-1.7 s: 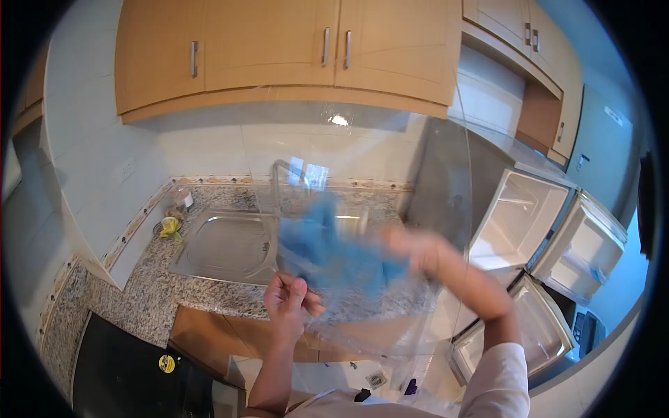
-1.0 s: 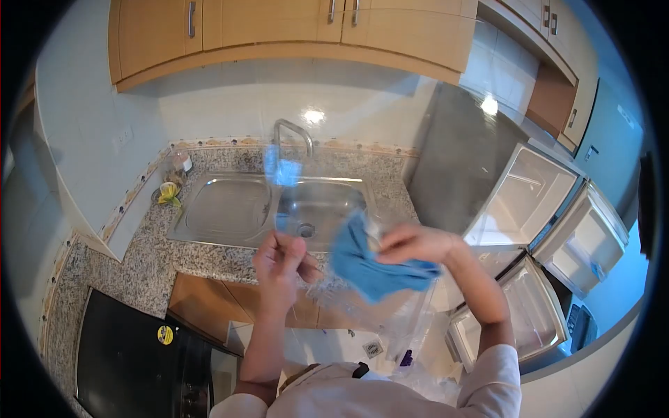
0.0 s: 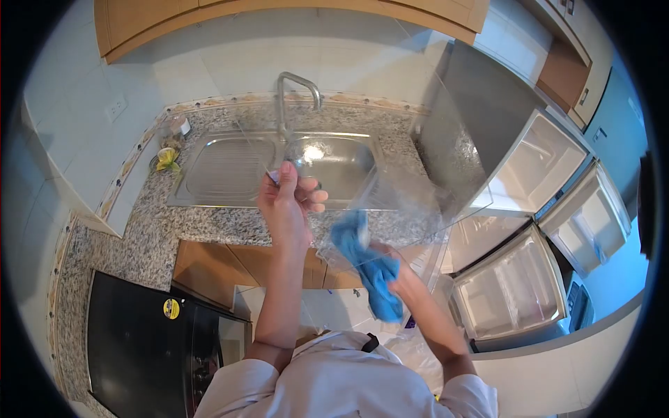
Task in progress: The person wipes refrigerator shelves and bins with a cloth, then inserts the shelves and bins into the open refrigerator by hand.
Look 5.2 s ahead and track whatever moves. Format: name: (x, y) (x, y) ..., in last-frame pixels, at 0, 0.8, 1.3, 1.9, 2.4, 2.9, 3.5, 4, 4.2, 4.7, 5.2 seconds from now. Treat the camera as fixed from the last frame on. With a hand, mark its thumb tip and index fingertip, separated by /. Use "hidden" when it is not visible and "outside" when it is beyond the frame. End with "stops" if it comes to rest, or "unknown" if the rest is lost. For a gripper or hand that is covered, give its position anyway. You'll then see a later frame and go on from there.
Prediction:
clear glass shelf: (361, 131) (379, 148) (347, 140) (326, 119) (315, 117) (330, 123) (353, 122) (436, 160) (458, 159) (508, 180) (504, 190)
blue cloth: (368, 263) (334, 256) (339, 279) (340, 263) (362, 251) (392, 239) (450, 156) (472, 224) (502, 263) (514, 242) (515, 248)
left hand: (285, 164)/(292, 175) (295, 166)/(303, 172) (265, 158)/(275, 163) (231, 162)/(243, 169) (230, 166)/(246, 174) (239, 161)/(256, 170) (268, 164)/(277, 171) (354, 181)/(358, 191) (390, 188)/(391, 197) (478, 210)/(471, 217) (477, 210)/(474, 220)
right hand: (365, 257)/(352, 252) (340, 246)/(329, 244) (357, 297)/(350, 279) (353, 260)/(351, 256) (369, 234)/(368, 230) (424, 219)/(422, 223) (470, 166)/(474, 144) (495, 210)/(479, 196) (507, 257)/(500, 244) (512, 240)/(507, 229) (517, 241)/(510, 228)

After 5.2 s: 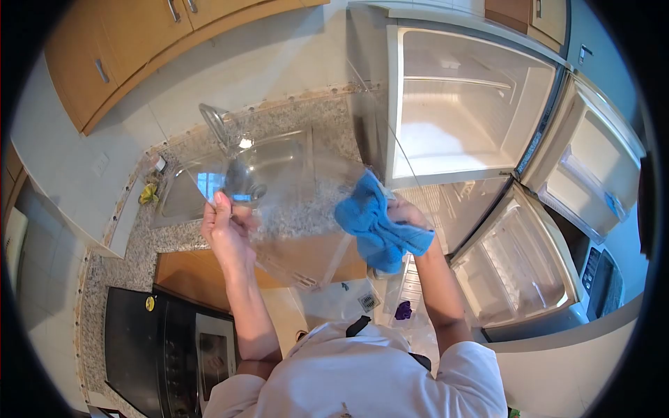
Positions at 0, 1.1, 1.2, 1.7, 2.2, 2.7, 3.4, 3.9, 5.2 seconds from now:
clear glass shelf: (303, 152) (307, 140) (313, 137) (315, 142) (291, 158) (241, 152) (191, 227) (171, 276) (181, 220)
blue cloth: (380, 225) (420, 199) (386, 226) (432, 213) (438, 178) (370, 243) (245, 294) (236, 286) (296, 223)
left hand: (216, 191)/(228, 202) (230, 180)/(240, 191) (235, 179)/(245, 189) (238, 183)/(247, 196) (230, 205)/(235, 216) (199, 194)/(205, 203) (160, 235)/(163, 238) (166, 258)/(169, 261) (153, 242)/(157, 247)
right hand: (380, 214)/(362, 198) (419, 175)/(409, 166) (393, 207)/(395, 182) (429, 195)/(431, 182) (437, 131)/(424, 130) (335, 226)/(347, 228) (199, 270)/(180, 274) (189, 252)/(178, 266) (222, 254)/(233, 225)

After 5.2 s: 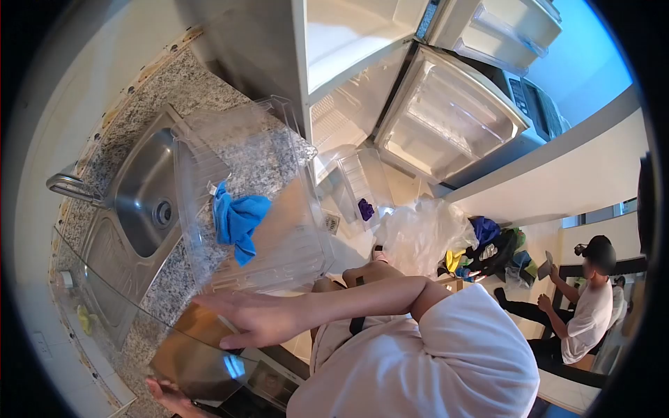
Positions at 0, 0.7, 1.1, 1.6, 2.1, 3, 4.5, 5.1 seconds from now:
clear glass shelf: (141, 340) (450, 142) (407, 157) (378, 166) (365, 168) (373, 157) (384, 152) (365, 161)
left hand: (145, 379)/(151, 377) (415, 179)/(413, 188) (385, 184)/(386, 193) (341, 209)/(351, 189) (346, 193)/(335, 179) (341, 176)/(332, 164) (348, 162)/(341, 149) (343, 178)/(332, 165)
right hand: (228, 343)/(198, 298) (493, 146)/(477, 144) (446, 149)/(437, 153) (399, 151)/(394, 153) (389, 153)/(383, 149) (398, 167)/(395, 152) (412, 145)/(404, 132) (431, 132)/(435, 125)

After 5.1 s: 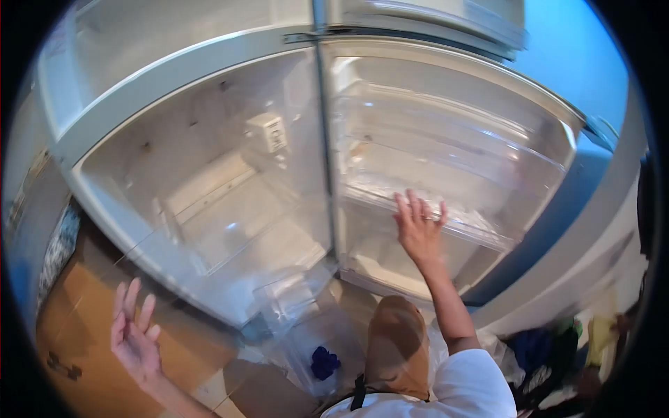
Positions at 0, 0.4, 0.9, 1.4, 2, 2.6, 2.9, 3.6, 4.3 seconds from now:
clear glass shelf: (214, 293) (185, 316) (223, 294) (220, 248) (228, 240) (239, 234) (229, 232) (225, 218) (218, 193)
large refrigerator door with egg rack: (444, 172) (431, 171) (435, 165) stops
left hand: (119, 315)/(120, 285) (138, 310)/(134, 280) (148, 309)/(144, 284) (160, 269)/(149, 251) (175, 251)/(172, 237) (189, 249)/(193, 249) (197, 274)/(197, 269) (127, 273)/(107, 269) (143, 245)/(125, 235)
right hand: (401, 215)/(403, 193) (404, 213)/(402, 202) (353, 286)/(337, 293) (291, 235)/(285, 220) (292, 239)/(292, 226) (281, 241)/(284, 221) (282, 244)/(284, 223) (263, 222)/(267, 205) (238, 196)/(244, 184)

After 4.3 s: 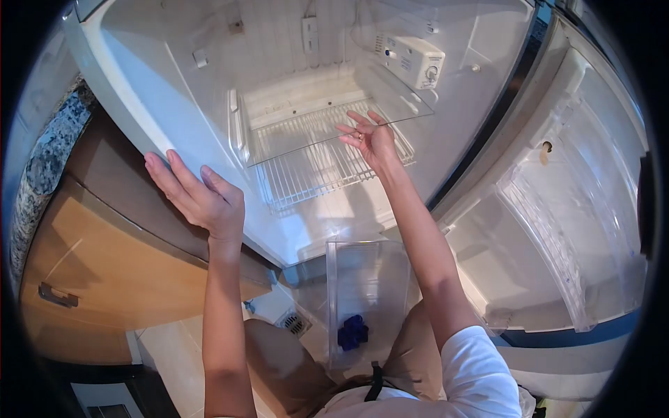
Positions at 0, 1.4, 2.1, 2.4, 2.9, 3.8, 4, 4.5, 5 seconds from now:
clear glass shelf: (329, 110) (316, 96) stops
blue cloth: hidden hidden hidden outside outside (261, 305) (301, 241) (341, 218) (476, 292)
wide ribbed clear plastic tray: (31, 131) (31, 131) hidden hidden (242, 363) (305, 358) (291, 361) (296, 358) (324, 328)
left hand: (199, 168)/(169, 149) (132, 271)/(116, 237) unknown

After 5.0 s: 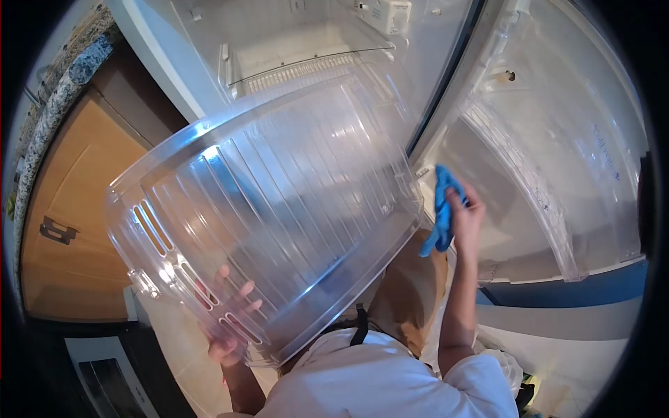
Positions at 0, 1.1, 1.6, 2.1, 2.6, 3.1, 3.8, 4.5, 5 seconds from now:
blue cloth: (444, 211) (392, 256) (389, 249) (388, 249) (389, 250) (392, 249) (425, 268) (420, 277) (421, 281)
wide ribbed clear plastic tray: (277, 209) (308, 209) (249, 257) (123, 315) hidden (186, 276) (335, 188) (339, 196) (341, 196)
left hand: (236, 341)/(202, 273) (195, 309)/(218, 285) (178, 378)/(183, 344) outside unknown
right hand: (450, 191)/(451, 181) (384, 232)/(387, 228) (378, 226)/(384, 224) (382, 224)/(389, 228) (381, 227)/(388, 230) (387, 232)/(393, 224) (429, 236)/(419, 234) (436, 241)/(425, 235) (444, 244)/(427, 234)

